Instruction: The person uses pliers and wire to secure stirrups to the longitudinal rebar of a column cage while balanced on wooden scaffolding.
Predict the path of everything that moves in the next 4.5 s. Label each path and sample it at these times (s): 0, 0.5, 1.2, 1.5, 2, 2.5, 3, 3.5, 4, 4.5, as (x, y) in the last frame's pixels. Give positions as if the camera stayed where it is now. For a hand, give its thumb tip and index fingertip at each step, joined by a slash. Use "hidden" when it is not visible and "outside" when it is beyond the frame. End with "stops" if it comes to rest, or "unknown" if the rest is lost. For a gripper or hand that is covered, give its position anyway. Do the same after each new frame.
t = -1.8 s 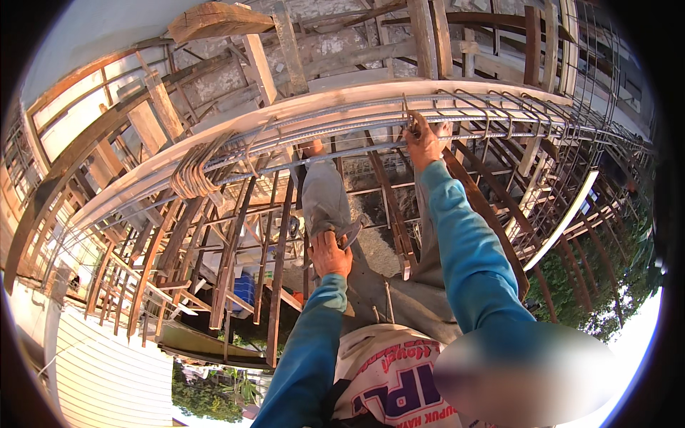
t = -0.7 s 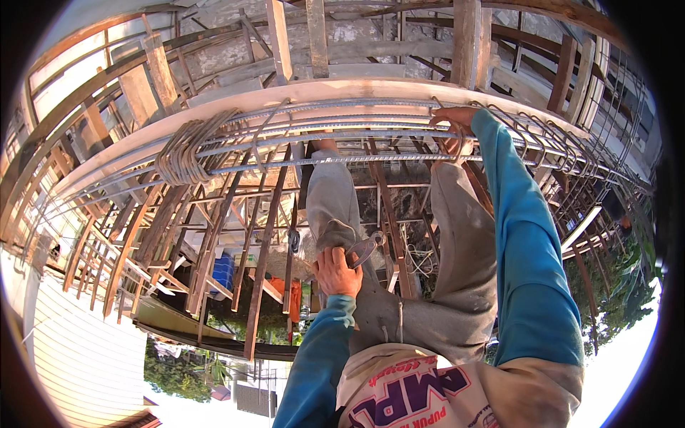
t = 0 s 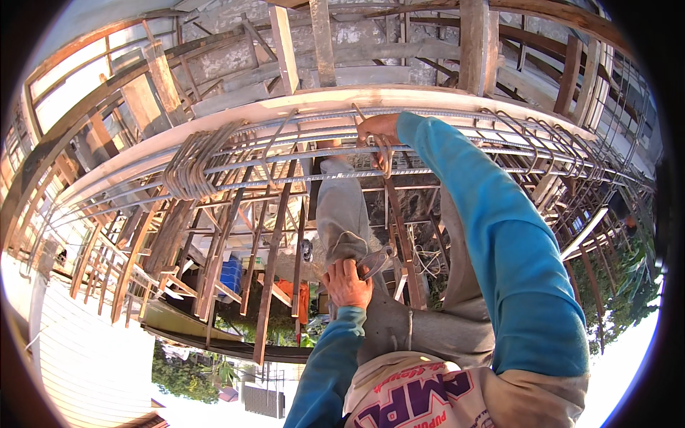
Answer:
rusty steel stirrup: (375, 139) (373, 142) (375, 135) (375, 136) (355, 140) (358, 132) (352, 133) (349, 139) (350, 142) (344, 141)
left hand: (365, 268)/(355, 265) (362, 268)/(352, 266) (362, 264)/(352, 260) (362, 262)/(352, 261) (359, 264)/(349, 262) (373, 259)/(363, 252) (368, 264)/(358, 258) (362, 262)/(353, 261) stops
right hand: (359, 135)/(358, 143) (357, 135)/(359, 141) (370, 160)/(384, 155) (368, 169)/(366, 160) (345, 172)/(371, 165) (360, 154)/(368, 155) (345, 155)/(365, 162) (338, 155)/(357, 167) (348, 171)/(339, 167) (345, 167)/(345, 170)

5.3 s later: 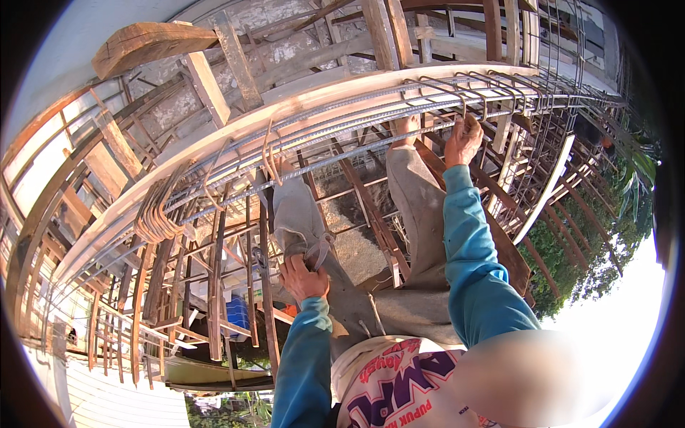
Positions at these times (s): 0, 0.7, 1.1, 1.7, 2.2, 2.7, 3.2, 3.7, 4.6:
rusty steel stirrup: (445, 98) (421, 103) (410, 112) (357, 123) (336, 130) (342, 128) stops
rusty steel stirrup: (471, 94) (471, 94) (471, 94) (471, 94) (471, 94) (471, 94) (471, 94) (444, 88) (437, 94)
right hand: (460, 118)/(467, 116) (428, 117)/(433, 117) (395, 87)/(409, 97) (340, 116)/(338, 128) (319, 118)/(323, 137) (322, 92)/(343, 105) (471, 88)/(475, 84) (451, 99)/(451, 97) (427, 125)/(431, 123)

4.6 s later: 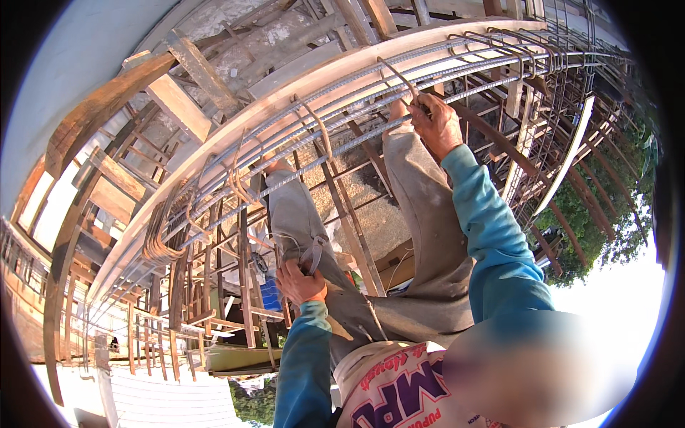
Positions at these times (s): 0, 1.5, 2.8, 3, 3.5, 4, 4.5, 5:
metal pliers: (311, 257) (312, 256) (306, 254) (306, 254) (305, 251) (306, 251) (302, 247) (299, 247)
rusty steel stirrup: (398, 83) (371, 98) (387, 95) stops
rusty steel stirrup: (473, 51) (473, 51) (439, 65) (431, 66) (420, 66) (429, 71) stops
rusty steel stirrup: hidden hidden (494, 48) (494, 48) (494, 48) (494, 49) (473, 57) (470, 54)
right hand: (412, 108)/(418, 103) (384, 125)/(391, 106) (474, 71)/(472, 63) (466, 74)/(464, 65) (460, 73)/(458, 64) (527, 65)/(537, 61) (502, 76)/(502, 67) (496, 69)/(499, 65)

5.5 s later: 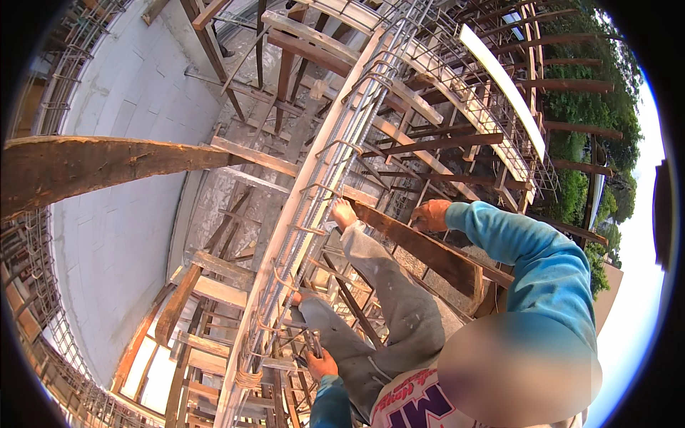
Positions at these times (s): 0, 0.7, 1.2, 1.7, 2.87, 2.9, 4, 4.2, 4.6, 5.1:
rusty steel stirrup: hidden hidden hidden hidden hidden hidden (382, 83) (382, 83) (379, 81) (372, 95)
right hand: (416, 230)/(417, 220) (446, 250)/(446, 249) (446, 251)/(455, 245) (447, 247)/(447, 245) (444, 249)/(443, 246) (444, 249)/(443, 246) (408, 146)/(406, 139) (389, 100)/(387, 94) (380, 99)/(384, 84) (383, 106)/(375, 100)

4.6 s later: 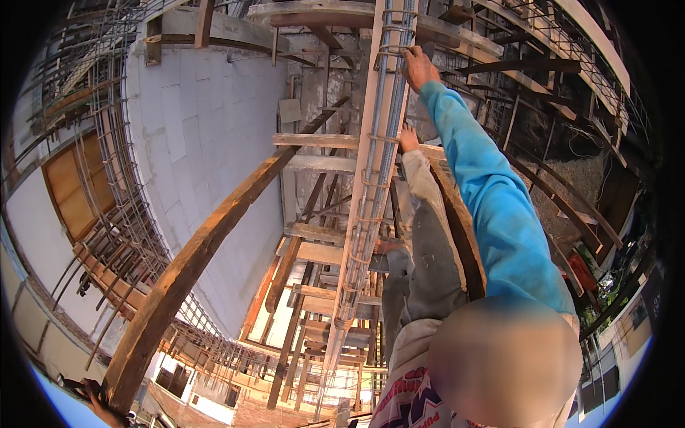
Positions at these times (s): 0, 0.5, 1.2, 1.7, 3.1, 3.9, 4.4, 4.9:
rusty steel stirrup: (393, 53) (391, 74) (388, 91) (384, 97) stops
rusty steel stirrup: (396, 29) (396, 29) (396, 29) (403, 46) (394, 52) stops
left hand: (88, 388)/(81, 375) (90, 387)/(81, 378) (85, 391)/(81, 387) (89, 387)/(77, 384) (93, 385)/(91, 379) (106, 407)/(98, 400) (99, 397)/(100, 392) (97, 394)/(98, 390)
right hand: (405, 69)/(403, 49) (412, 75)/(402, 69) (406, 95)/(400, 87) (396, 71)/(400, 63) (408, 31)/(407, 23) (415, 9)/(408, 5) (419, 9)/outside (419, 4)/(415, 2)

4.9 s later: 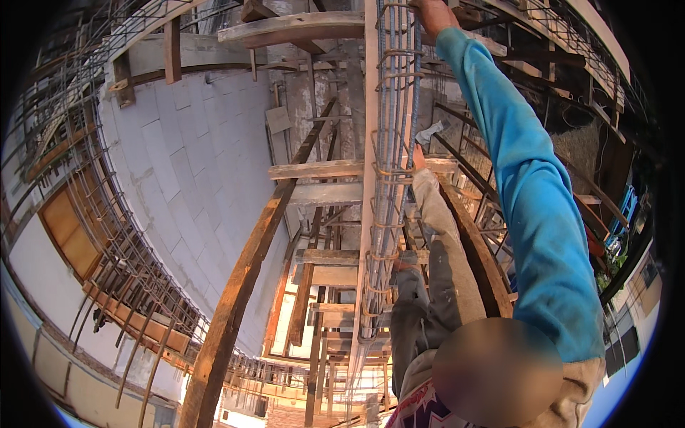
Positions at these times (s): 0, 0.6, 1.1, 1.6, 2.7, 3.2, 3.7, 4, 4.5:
rusty steel stirrup: (398, 79) (398, 79) (398, 79) (398, 79) (394, 108) (393, 110) (396, 111) (393, 113) (397, 118)
right hand: (422, 12)/(416, 10) (425, 14)/(419, 11) (424, 9)/(426, 1) (426, 95)/(429, 82) (408, 124)/(402, 118) (377, 104)/(406, 75) (398, 101)/(399, 97) (395, 116)/(397, 103) (395, 123)/(396, 112)

